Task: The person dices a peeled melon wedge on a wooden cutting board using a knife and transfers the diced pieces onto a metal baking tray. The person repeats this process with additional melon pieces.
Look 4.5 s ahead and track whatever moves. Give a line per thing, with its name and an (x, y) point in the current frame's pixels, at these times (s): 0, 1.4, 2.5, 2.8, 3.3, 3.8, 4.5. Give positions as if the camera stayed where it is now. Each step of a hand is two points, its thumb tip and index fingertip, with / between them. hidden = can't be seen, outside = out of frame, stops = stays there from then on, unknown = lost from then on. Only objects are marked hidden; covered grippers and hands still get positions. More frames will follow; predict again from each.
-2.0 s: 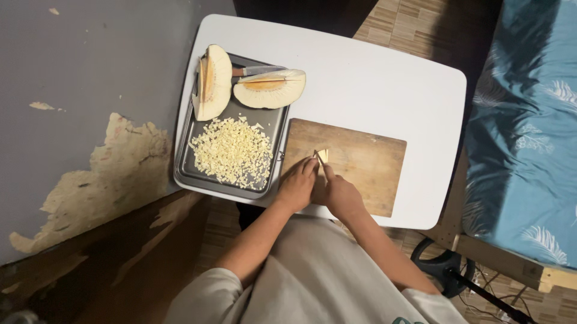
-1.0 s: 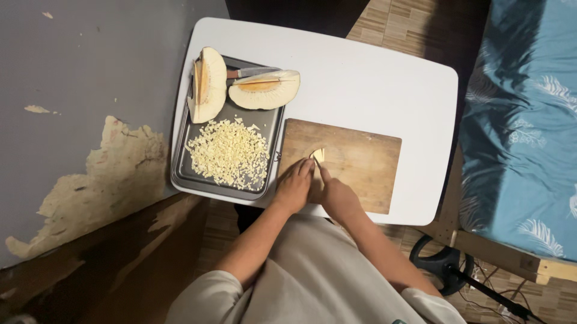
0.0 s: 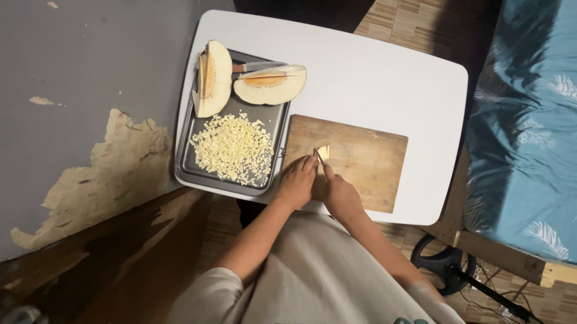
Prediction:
left hand: (309, 179)/(315, 162) (307, 181)/(312, 160) (309, 186)/(314, 164) (309, 185)/(313, 162) (308, 184)/(313, 162) (311, 189)/(312, 162) (311, 162)/(315, 143)
right hand: (328, 188)/(328, 164) (331, 193)/(329, 174) (320, 192)/(323, 166) (329, 201)/(328, 175) (329, 192)/(326, 168) (320, 197)/(323, 169) (333, 199)/(331, 173)

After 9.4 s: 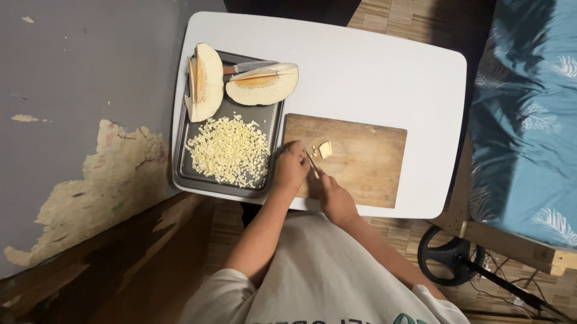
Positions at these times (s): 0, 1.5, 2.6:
small kitchen knife with white handle: (313, 164) (318, 164) (326, 164)
right hand: (325, 195)/(320, 168) (330, 193)/(326, 171) (333, 178)/(332, 173)

